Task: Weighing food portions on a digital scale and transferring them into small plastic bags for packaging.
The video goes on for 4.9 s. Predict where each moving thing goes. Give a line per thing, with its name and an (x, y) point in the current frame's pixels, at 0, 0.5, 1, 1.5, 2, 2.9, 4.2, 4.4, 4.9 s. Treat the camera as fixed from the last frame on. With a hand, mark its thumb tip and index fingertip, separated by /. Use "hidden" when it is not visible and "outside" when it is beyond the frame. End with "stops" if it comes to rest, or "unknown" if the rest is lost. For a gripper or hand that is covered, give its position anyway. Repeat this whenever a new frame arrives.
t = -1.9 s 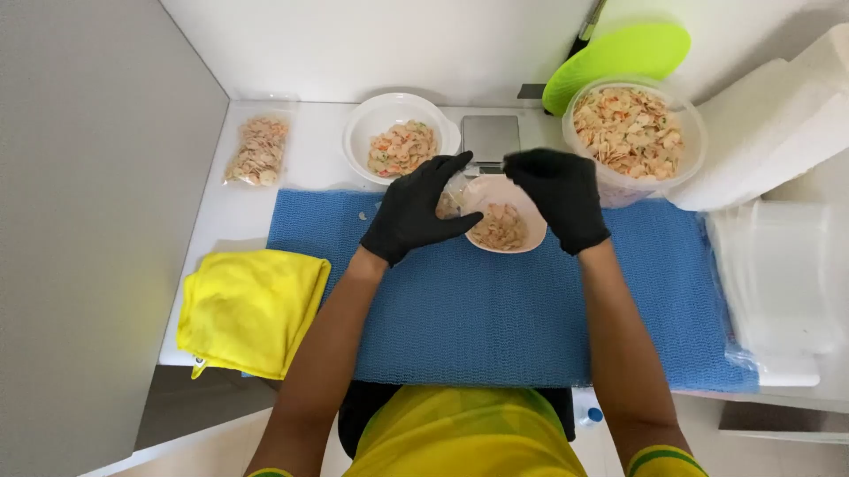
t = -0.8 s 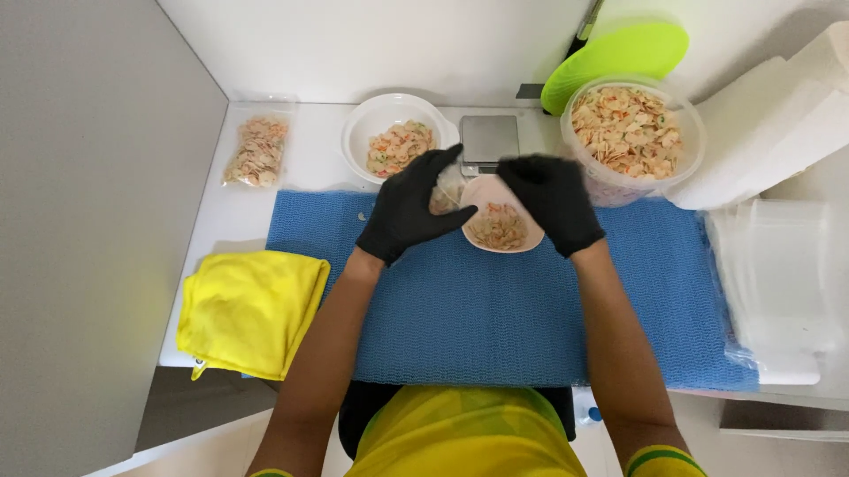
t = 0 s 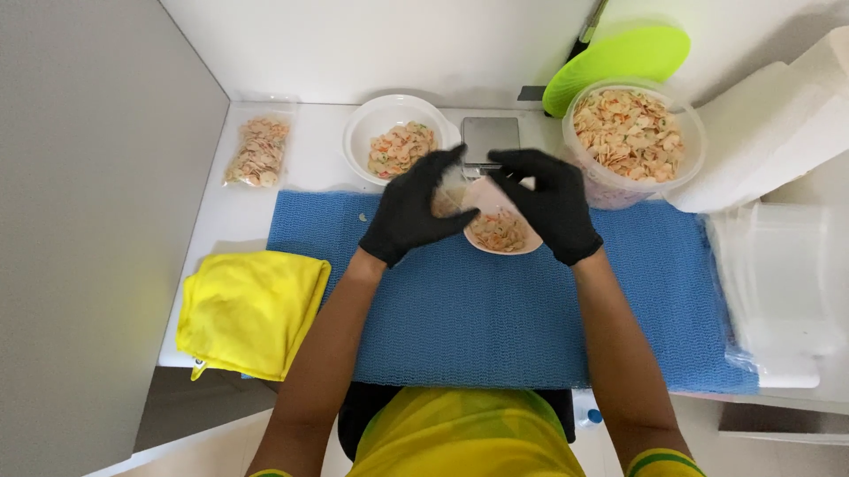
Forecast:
small clear plastic zip bag: (447, 196) (418, 200) (447, 204) (448, 201) (450, 200) (449, 200) (409, 187) (435, 194) (446, 200)
left hand: (479, 215)/(466, 145) (453, 195)/(436, 125) (479, 218)/(469, 155) (478, 217)/(467, 152) (478, 217)/(469, 153) (478, 218)/(468, 154) (443, 178)/(413, 113) (471, 205)/(449, 133) (478, 217)/(467, 149)
right hand: (485, 172)/(487, 152) (480, 228)/(484, 218) (499, 173)/(504, 167) (487, 227)/(489, 216) (483, 176)/(488, 162) (492, 169)/(492, 155) (485, 229)/(481, 215) (479, 228)/(481, 216) (480, 185)/(478, 167)

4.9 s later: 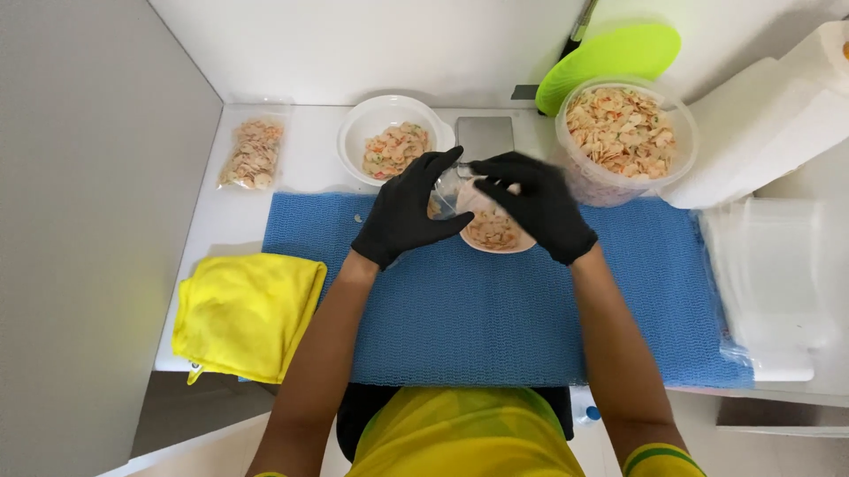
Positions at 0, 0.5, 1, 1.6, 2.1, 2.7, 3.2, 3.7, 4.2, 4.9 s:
small clear plastic zip bag: (442, 199) (439, 194) (448, 199) (418, 194) (427, 199) (437, 201) (443, 202) (443, 201) (436, 198) (438, 197)
left hand: (475, 215)/(462, 147) (471, 209)/(453, 141) (481, 214)/(468, 149) (452, 196)/(433, 129) (462, 215)/(448, 144) (472, 211)/(460, 144) (476, 217)/(464, 153) (475, 216)/(465, 152) (470, 212)/(455, 146) (473, 210)/(454, 142)
right hand: (475, 183)/(473, 166) (469, 225)/(469, 216) (479, 181)/(482, 168) (494, 214)/(495, 207) (475, 231)/(477, 218) (489, 225)/(488, 209) (498, 206)/(506, 185) (495, 175)/(503, 160) (478, 231)/(480, 215) (473, 230)/(471, 215)

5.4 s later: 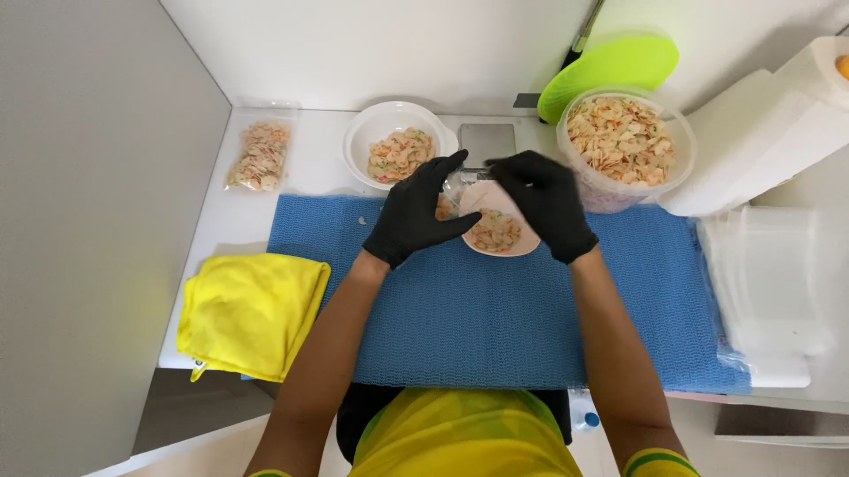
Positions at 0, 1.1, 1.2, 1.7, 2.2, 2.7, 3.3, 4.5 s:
right hand: (487, 170)/(487, 165) (500, 173)/(498, 167) (493, 212)/(486, 201) (505, 186)/(499, 180) (483, 240)/(490, 227) (494, 174)/(497, 158) (478, 227)/(479, 220) (490, 214)/(497, 198)

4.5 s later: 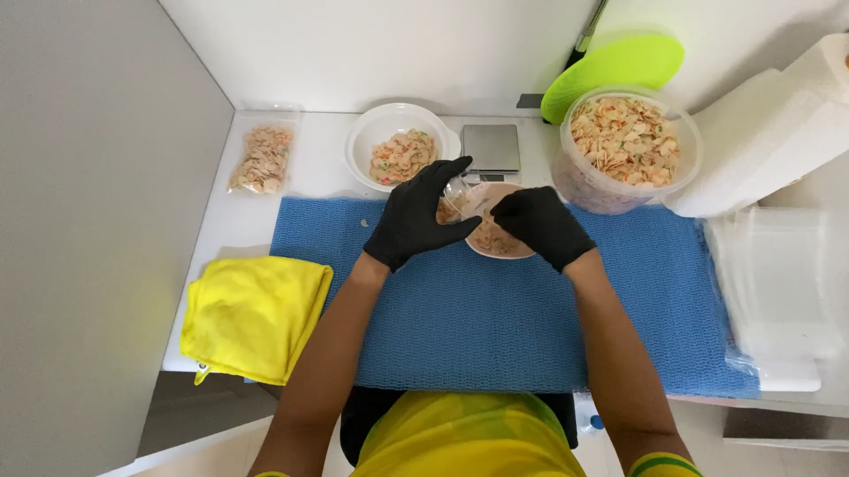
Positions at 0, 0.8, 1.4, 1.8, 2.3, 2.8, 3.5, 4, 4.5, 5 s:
small clear plastic zip bag: (450, 205) (449, 205) (452, 206) (441, 201) (446, 202) (455, 206) (412, 206) (452, 210) stops
left hand: (480, 222)/(469, 158) (483, 225)/(470, 158) (480, 222)/(471, 159) (474, 217)/(459, 150) (477, 219)/(462, 153) (482, 228)/(474, 160) (405, 161)/(400, 142) (482, 228)/(471, 162) stops
right hand: (493, 217)/(500, 201) (502, 162)/(502, 151) (497, 190)/(501, 179) (491, 191)/(494, 187) (496, 219)/(495, 213) (485, 189)/(487, 175) (489, 242)/(487, 222) (505, 188)/(515, 173) (474, 237)/(483, 220) (506, 183)/(511, 172)

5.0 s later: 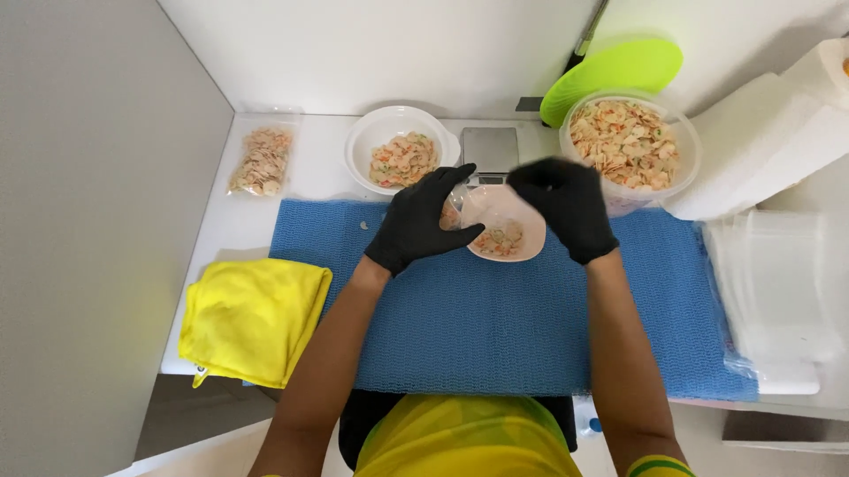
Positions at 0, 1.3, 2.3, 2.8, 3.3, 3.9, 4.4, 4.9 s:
small clear plastic zip bag: (451, 211) (448, 208) (450, 207) (451, 208) (449, 208) (446, 206) (446, 208) (430, 201)
left hand: (482, 229)/(473, 168) (478, 227)/(468, 162) (478, 229)/(470, 164) (480, 228)/(470, 164) (479, 229)/(468, 162) (474, 229)/(463, 164) (475, 230)/(466, 162) (461, 205)/(438, 145)
right hand: (506, 184)/(511, 174) (499, 187)/(503, 178) (500, 196)/(501, 183) (489, 229)/(492, 217) (487, 185)/(490, 163) (493, 231)/(493, 217) (485, 180)/(493, 158) (518, 190)/(515, 177)

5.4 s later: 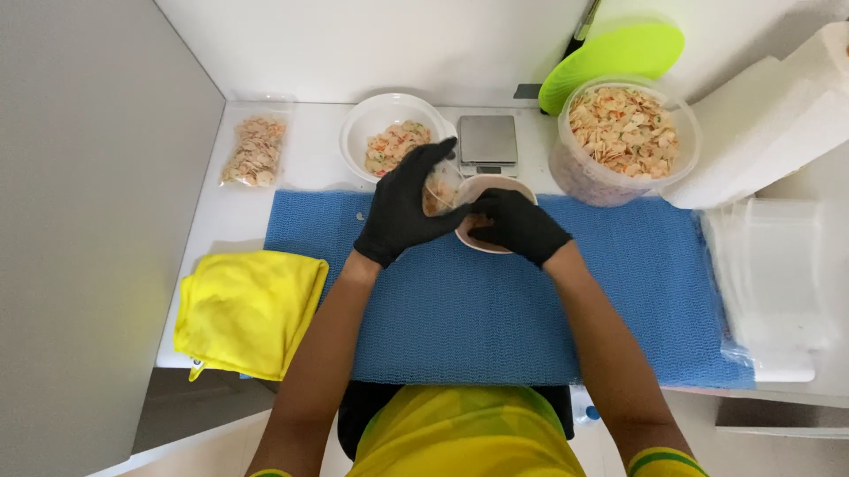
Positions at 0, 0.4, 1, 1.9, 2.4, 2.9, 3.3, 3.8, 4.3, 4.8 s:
small clear plastic zip bag: (436, 195) (447, 204) (447, 206) (445, 200) (407, 194) (406, 193) (409, 197) (427, 208) (444, 222) (442, 219)
pale pink bowl: (496, 215) (496, 215) (496, 215) (496, 215) (496, 215) (488, 204) (487, 203) (514, 120) (455, 87) (435, 111)
left hand: (474, 212)/(454, 142) (475, 221)/(468, 159) (474, 227)/(468, 163) (471, 222)/(463, 156) (401, 171)/(385, 143) (410, 168)/(377, 124) (413, 172)/(385, 123) (441, 200)/(430, 134) (445, 195)/(441, 157) (437, 196)/(437, 160)
right hand: (471, 230)/(470, 211) (483, 217)/(489, 204) (491, 181)/(499, 166) (486, 184)/(495, 174) (506, 196)/(520, 168) (509, 180)/(513, 179) (509, 182)/(515, 182) (564, 123)/(574, 111) (512, 84)/(524, 79) (493, 105)/(492, 92)

